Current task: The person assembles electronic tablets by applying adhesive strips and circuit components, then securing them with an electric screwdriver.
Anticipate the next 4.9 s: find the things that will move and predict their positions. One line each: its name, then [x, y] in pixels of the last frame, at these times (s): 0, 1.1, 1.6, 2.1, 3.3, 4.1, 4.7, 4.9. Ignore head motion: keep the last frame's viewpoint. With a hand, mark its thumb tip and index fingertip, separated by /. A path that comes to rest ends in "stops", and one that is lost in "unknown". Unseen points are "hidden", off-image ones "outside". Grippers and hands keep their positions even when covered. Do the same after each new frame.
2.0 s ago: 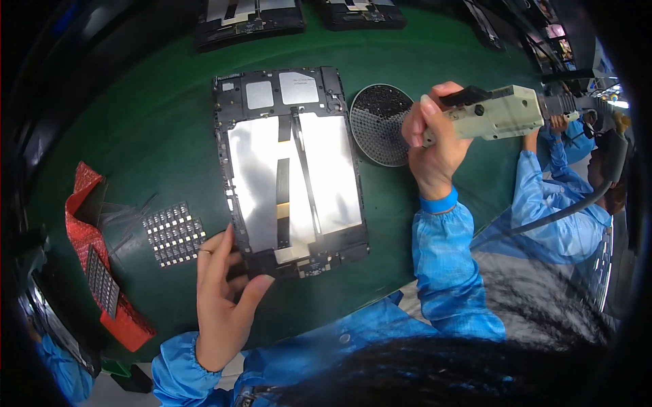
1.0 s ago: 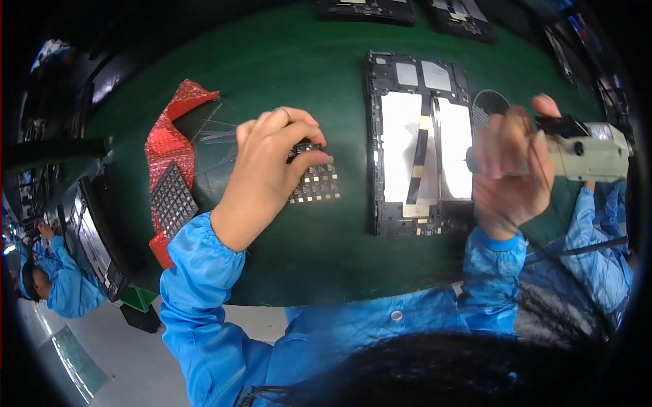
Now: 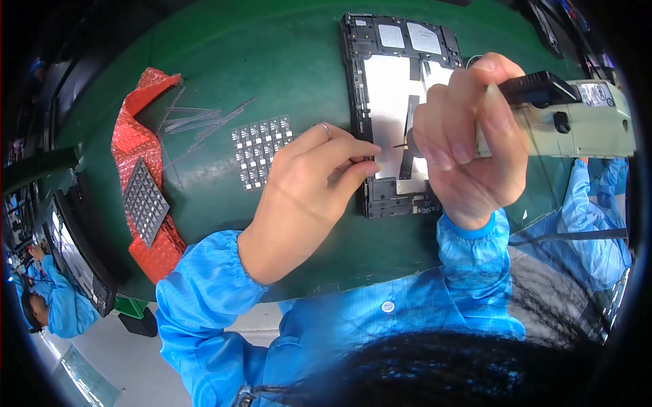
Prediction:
electric screwdriver: [560, 122] [495, 131] [494, 113] [463, 79] [580, 111] [578, 110] [527, 173] [518, 172]
open tablet chassis: [399, 112] [376, 106] [376, 98] [405, 50] [443, 96] [437, 98] [390, 106] [389, 108]
tiny circuit board: [374, 159] [378, 172] [376, 170] hidden [364, 175] [371, 166] [377, 159] hidden
left hand: [365, 168]/[368, 148] [371, 177]/[357, 147] [372, 172]/[352, 144] [364, 169]/[346, 142] [360, 179]/[343, 151] [364, 171]/[348, 147] [368, 161]/[357, 142] [367, 163]/[358, 141]
right hand: [496, 87]/[460, 46] [438, 118]/[408, 71] [374, 129]/[391, 92] [344, 128]/[356, 77] [537, 79]/[542, 70] [537, 77]/[544, 65] [421, 151]/[453, 115] [416, 150]/[448, 115]

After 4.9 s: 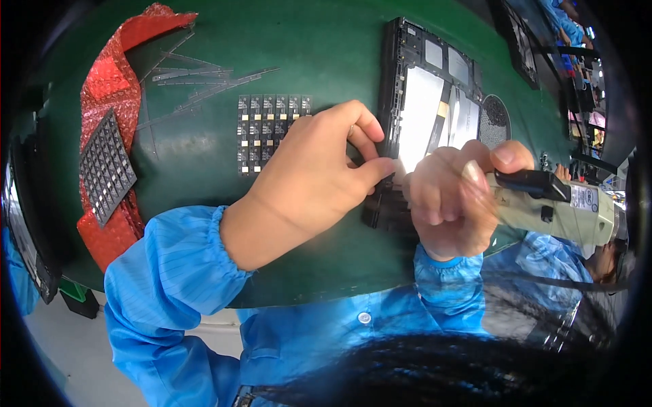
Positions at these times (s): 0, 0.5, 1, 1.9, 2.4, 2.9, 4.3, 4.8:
electric screwdriver: [545, 207] [538, 207] [513, 194] hidden hidden hidden [586, 188] [584, 192]
open tablet chassis: [433, 122] [428, 121] [454, 113] outside outside stops
open tablet chassis: outside outside outside outside outside outside [429, 146] [429, 146]
panel of small circuit boards: [267, 130] [267, 130] [267, 130] [267, 130] [267, 130] [267, 130] [302, 155] [264, 131]
tiny circuit board: hidden hidden hidden hidden hidden hidden [333, 125] [389, 203]
left hand: [380, 168]/[374, 144] [382, 170]/[373, 144] [377, 165]/[364, 145] [419, 27]/outside outside outside [317, 120]/[316, 107] [377, 198]/[378, 189]
right hand: [462, 169]/[498, 147] [443, 168]/[480, 158] [394, 175]/[429, 166] [517, 133]/[533, 128] [556, 203]/[565, 180] [557, 167]/[569, 152] [565, 163]/[568, 142] [566, 167]/[568, 145]

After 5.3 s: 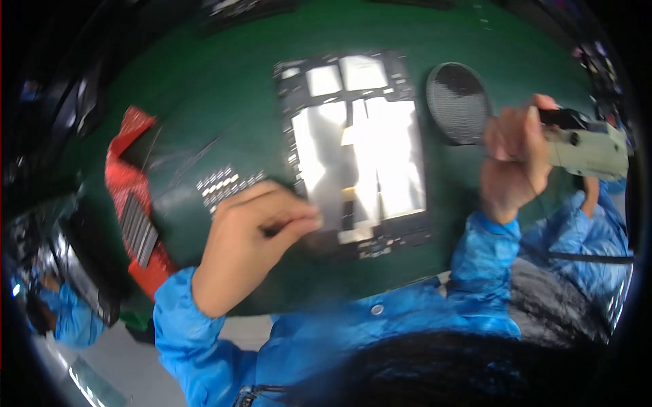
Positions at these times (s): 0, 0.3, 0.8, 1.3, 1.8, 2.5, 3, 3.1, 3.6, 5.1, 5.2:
electric screwdriver: [579, 148] [568, 132] [566, 143] [557, 136] [548, 132] [385, 248] [358, 229] [353, 228] [567, 189] [533, 213] [433, 237]
open tablet chassis: [354, 156] [350, 150] [353, 145] [350, 142] [343, 145] [344, 153] [345, 143] [344, 142] [346, 160] [355, 154] [346, 150]
tiny circuit board: [317, 219] [307, 225] [306, 222] [305, 225] [301, 227] [304, 224] [307, 220] [306, 220] [305, 221] [313, 220] [305, 219]
left hand: [306, 225]/[307, 212] [301, 226]/[285, 207] [302, 226]/[287, 203] [297, 228]/[288, 209] [296, 232]/[281, 212] [304, 234]/[289, 212] stops
right hand: [531, 114]/[532, 87] [520, 103]/[529, 88] [520, 117]/[531, 100] [504, 116]/[518, 99] [494, 113]/[506, 106] [339, 223]/[361, 168] [299, 197]/[307, 162] [295, 198]/[300, 164] [499, 143]/[519, 117] [446, 175]/[471, 130] [365, 201]/[395, 155]

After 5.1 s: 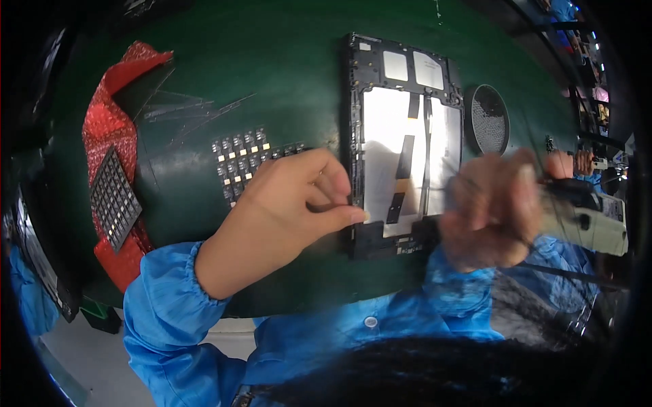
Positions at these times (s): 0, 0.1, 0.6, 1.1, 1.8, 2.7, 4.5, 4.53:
electric screwdriver: [581, 219] [540, 229] [502, 234] [507, 220] [581, 194] [570, 172] [493, 265] [494, 266]
open tablet chassis: [403, 148] [388, 144] [375, 142] [380, 141] [418, 146] [416, 139] [380, 152] [381, 152]
left hand: [353, 219]/[335, 198] [350, 218]/[332, 196] [347, 217]/[332, 199] [346, 215]/[330, 196] [342, 214]/[326, 192] [345, 216]/[326, 193] [346, 205]/[335, 194] [346, 205]/[335, 194]
right hand: [525, 183]/[543, 153] [475, 194]/[507, 158] [408, 192]/[453, 163] [391, 178]/[429, 157] [548, 155]/[560, 146] [537, 139]/[547, 129] [398, 223]/[433, 201] [397, 222]/[431, 202]

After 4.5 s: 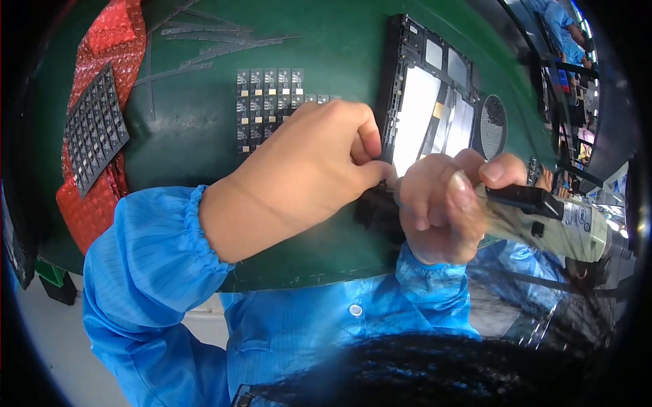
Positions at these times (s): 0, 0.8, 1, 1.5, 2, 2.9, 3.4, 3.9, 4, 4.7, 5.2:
electric screwdriver: [540, 224] [485, 208] [524, 203] [551, 169] [565, 180] [557, 184] [554, 182] [573, 213] [572, 215] [569, 204] [570, 213]
open tablet chassis: [430, 120] [454, 116] [468, 105] outside outside stops
open tablet chassis: outside outside outside outside hidden [421, 109] [434, 127] stops
panel of small circuit boards: [270, 105] [270, 105] [270, 105] [270, 105] [270, 105] [270, 105] [300, 121] [299, 118] [303, 120] [299, 102] [299, 102]
left hand: [374, 169]/[364, 156] [333, 213]/[356, 144] [374, 246]/[393, 156] outside unknown
right hand: [455, 181]/[488, 166] [377, 189]/[401, 180] [458, 182]/[470, 170] [525, 138]/[530, 121] [544, 153]/[552, 141] [531, 157]/[537, 149] [531, 155]/[536, 149] [548, 182]/[557, 166] [547, 185]/[557, 168] [517, 161]/[533, 144] [511, 173]/[531, 157]

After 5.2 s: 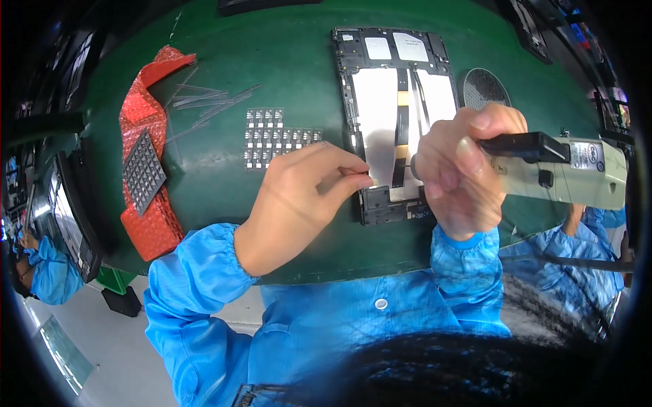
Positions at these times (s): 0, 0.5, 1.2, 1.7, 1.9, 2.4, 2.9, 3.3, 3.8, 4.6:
electric screwdriver: [555, 171] [522, 160] [493, 150] [485, 137] [461, 123] [580, 147] [571, 140] [572, 136] [577, 158] [482, 184]
open tablet chassis: [397, 122] [398, 114] [397, 109] [400, 95] [395, 84] [402, 115] [399, 116] [401, 118] [404, 122] [403, 111]
tiny circuit board: [370, 177] [364, 174] [366, 177] [362, 178] [360, 179] [356, 180] [351, 188] [351, 188] [370, 172] hidden
left hand: [357, 181]/[355, 170] [357, 182]/[342, 160] [366, 182]/[347, 164] [368, 179]/[352, 157] [354, 176]/[341, 149] [353, 183]/[336, 160] [344, 190]/[330, 167] [344, 190]/[331, 169] [363, 177]/[350, 163] [359, 170]/[349, 161]
right hand: [449, 142]/[470, 116] [411, 130]/[429, 101] [378, 132]/[398, 100] [363, 136]/[377, 115] [338, 142]/[364, 116] [537, 110]/[546, 104] [521, 109]/[532, 98] [522, 108]/[530, 100] [524, 151]/[544, 118] [390, 167]/[412, 143]

